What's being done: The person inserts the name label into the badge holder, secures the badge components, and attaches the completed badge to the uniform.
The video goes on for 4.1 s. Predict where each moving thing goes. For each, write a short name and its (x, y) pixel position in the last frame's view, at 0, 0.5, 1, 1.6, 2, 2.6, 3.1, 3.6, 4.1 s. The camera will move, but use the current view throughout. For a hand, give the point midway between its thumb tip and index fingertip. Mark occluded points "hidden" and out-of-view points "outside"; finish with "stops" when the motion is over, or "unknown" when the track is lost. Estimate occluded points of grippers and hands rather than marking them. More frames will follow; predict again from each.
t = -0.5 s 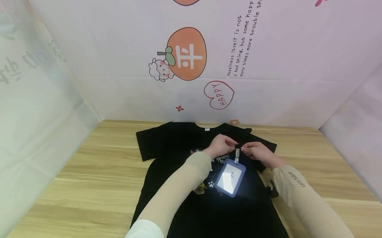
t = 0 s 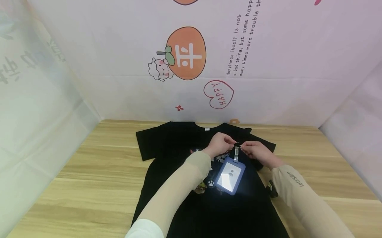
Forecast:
blue badge holder with metal clip: (230, 176) (243, 177) (247, 178) (246, 179) stops
left hand: (238, 145) (239, 146) (238, 148) (238, 149) (238, 149) (217, 139) (189, 141) (170, 152) (169, 152)
right hand: (245, 149) (245, 147) (244, 147) (244, 148) (245, 150) (252, 148) (255, 153) stops

